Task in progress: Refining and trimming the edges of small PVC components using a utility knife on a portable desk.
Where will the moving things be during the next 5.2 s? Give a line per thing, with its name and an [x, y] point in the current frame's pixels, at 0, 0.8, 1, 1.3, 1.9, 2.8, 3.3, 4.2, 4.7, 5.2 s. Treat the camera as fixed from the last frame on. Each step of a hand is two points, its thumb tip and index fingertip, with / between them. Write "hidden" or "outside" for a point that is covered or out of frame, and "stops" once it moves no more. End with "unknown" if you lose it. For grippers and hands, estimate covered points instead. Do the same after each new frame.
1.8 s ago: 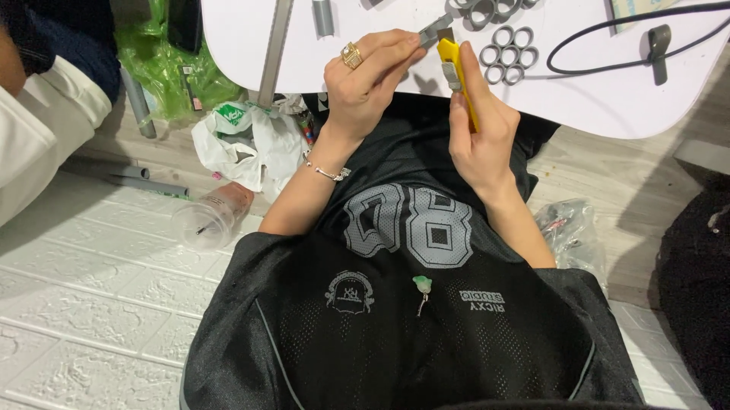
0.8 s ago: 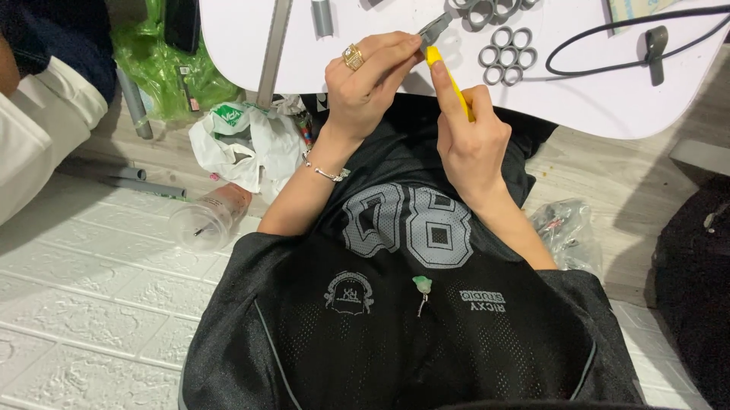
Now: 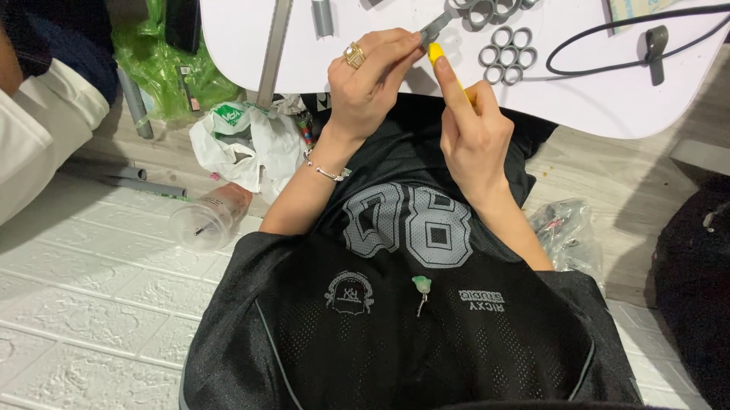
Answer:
yellow utility knife: [451, 77] [454, 86] [452, 89] [453, 100] [450, 110] [458, 111] [461, 111] [502, 107] [536, 92] [529, 113]
gray PVC ring cluster: [432, 31] [416, 48] [412, 59] [408, 60] [429, 75] [431, 75] [428, 85] [440, 94] [458, 92] [453, 105]
left hand: [418, 50]/[417, 41] [403, 49]/[410, 7] [415, 83]/[417, 15] [418, 85]/[417, 34] [428, 114]/[444, 44] [443, 114]/[453, 48] [447, 120]/[454, 58] [466, 121]/[462, 100] [473, 126]/[476, 91] [464, 112]/[481, 66]
right hand: [454, 99]/[440, 61] [452, 101]/[472, 57] [448, 104]/[468, 64] [443, 110]/[468, 74] [438, 119]/[464, 79] [448, 121]/[475, 81] [454, 121]/[479, 86] [513, 120]/[485, 87] [479, 110]/[486, 95] [468, 122]/[476, 111]

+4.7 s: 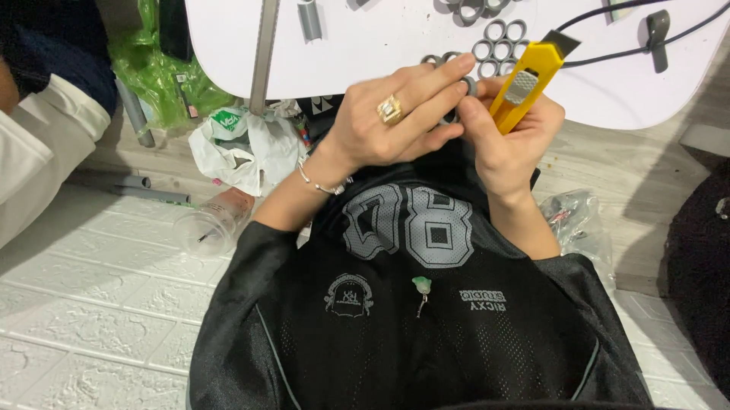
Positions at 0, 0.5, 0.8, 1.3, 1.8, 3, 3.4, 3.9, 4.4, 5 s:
yellow utility knife: [527, 83] [521, 104] [524, 103] [468, 127] [458, 136] [456, 132] [454, 132] [458, 130] [465, 139] [465, 140]
gray PVC ring cluster: [447, 87] [442, 101] [461, 105] [425, 107] [417, 118] [418, 112] [419, 108] [420, 108] [422, 112] [425, 115]
left hand: [464, 121]/[464, 85] [453, 107]/[468, 59] [473, 153]/[485, 74] [432, 128]/[455, 86] [459, 175]/[463, 92] [473, 156]/[463, 106] [470, 158]/[465, 99] [473, 153]/[464, 94] [475, 129]/[465, 103] [472, 129]/[465, 99]
right hand: [470, 103]/[476, 88] [460, 116]/[467, 105] [465, 115]/[466, 111] [447, 131]/[471, 92] [441, 142]/[463, 96] [440, 130]/[466, 96] [438, 132]/[469, 94] [446, 132]/[463, 96] [481, 132]/[458, 111] [477, 129]/[452, 114]

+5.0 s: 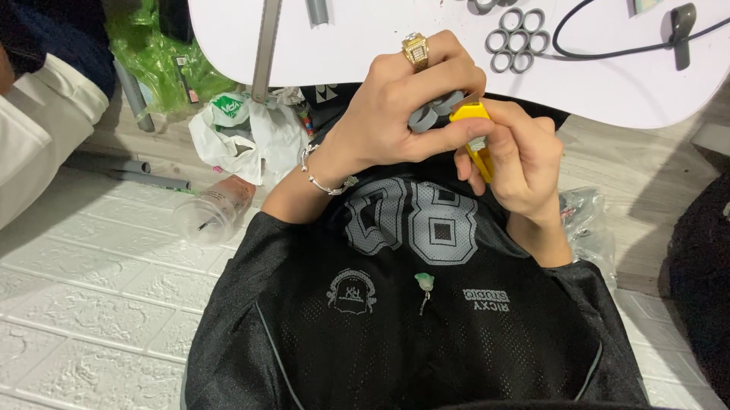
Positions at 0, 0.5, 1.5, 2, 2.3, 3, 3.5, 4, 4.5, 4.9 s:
yellow utility knife: [477, 137] [477, 139] [471, 131] [469, 124] [468, 121] [468, 115] [464, 113] [465, 109] [459, 113] [451, 109]
gray PVC ring cluster: [437, 110] [436, 110] [437, 107] [435, 98] [433, 93] [437, 86] [438, 82] [435, 79] [433, 86] [429, 83]
left hand: [486, 126]/[480, 95] [496, 131]/[477, 98] [484, 120]/[471, 94] [486, 107]/[461, 88] [483, 102]/[459, 86] [481, 94]/[457, 81] [484, 91]/[452, 81] [488, 93]/[455, 69] [484, 96]/[448, 76] [486, 90]/[437, 79]
right hand: [490, 126]/[464, 109] [490, 131]/[465, 111] [483, 122]/[462, 100] [485, 115]/[460, 97] [483, 108]/[457, 94] [484, 101]/[458, 91] [481, 102]/[455, 87] [479, 101]/[459, 81] [475, 106]/[452, 87] [465, 107]/[444, 88]

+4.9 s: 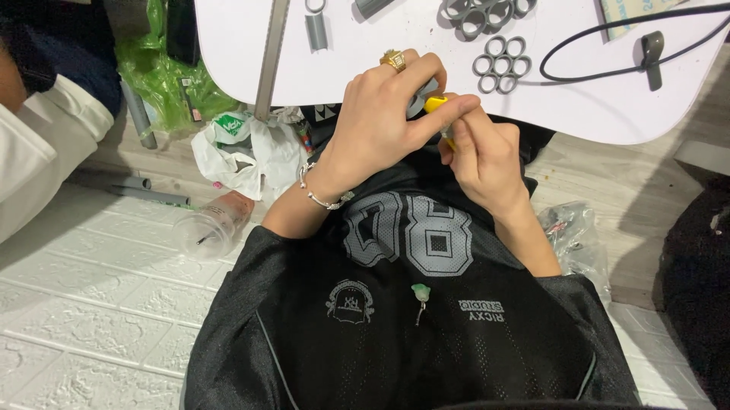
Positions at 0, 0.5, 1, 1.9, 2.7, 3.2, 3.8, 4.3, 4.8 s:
yellow utility knife: [444, 122] [465, 130] [440, 122] [442, 103] [453, 96] [460, 67] [462, 66] [452, 86] [438, 94]
gray PVC ring cluster: [422, 98] [424, 102] [402, 99] [388, 76] [400, 78] [425, 71] [427, 55] [417, 35] [408, 61]
left hand: [475, 104]/[430, 94] [474, 126]/[458, 87] [437, 97]/[438, 87] [385, 78]/[415, 75] [423, 63]/[409, 60] [432, 72]/[433, 68] [416, 73]/[436, 42] [412, 65]/[422, 15] [421, 92]/[420, 4]
right hand: [456, 120]/[437, 102] [484, 125]/[460, 102] [446, 128]/[429, 106] [444, 111]/[436, 93] [429, 102]/[440, 69] [443, 81]/[446, 61] [448, 73]/[450, 46] [432, 94]/[443, 69] [423, 105]/[431, 69]

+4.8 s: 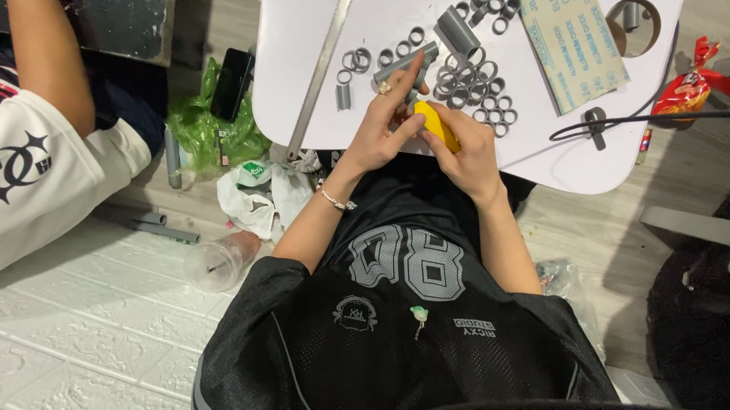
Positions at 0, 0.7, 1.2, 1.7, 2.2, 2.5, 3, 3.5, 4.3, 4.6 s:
gray PVC ring cluster: [413, 97] [414, 87] stops
left hand: [423, 122]/[424, 56] [429, 106]/[430, 52] [431, 105]/[434, 59] [429, 109]/[430, 57] [426, 106]/[432, 61] [427, 110]/[433, 61] [425, 108]/[435, 70] [430, 113]/[432, 62] [430, 113]/[434, 66] [428, 109]/[434, 72]
right hand: [423, 134]/[431, 106] [423, 122]/[433, 89] [423, 121]/[433, 91] [420, 124]/[429, 92] stops

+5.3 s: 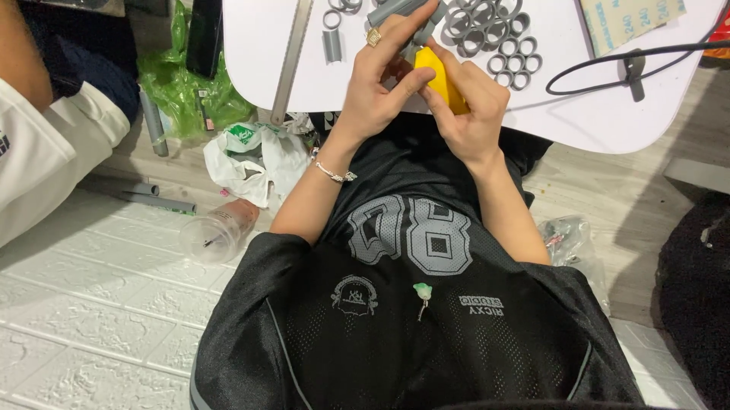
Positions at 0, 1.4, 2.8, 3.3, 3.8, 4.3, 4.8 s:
left hand: [439, 73]/[434, 10] [407, 52]/[430, 17] [423, 72]/[433, 25] [428, 68]/[431, 21] [414, 63]/[428, 19] [423, 67]/[429, 22] [426, 64]/[425, 20]
right hand: [418, 87]/[432, 44] [426, 87]/[432, 56] [418, 84]/[431, 50] [423, 77]/[444, 39] [425, 84]/[439, 43] [442, 76]/[440, 56] [436, 76]/[438, 49]

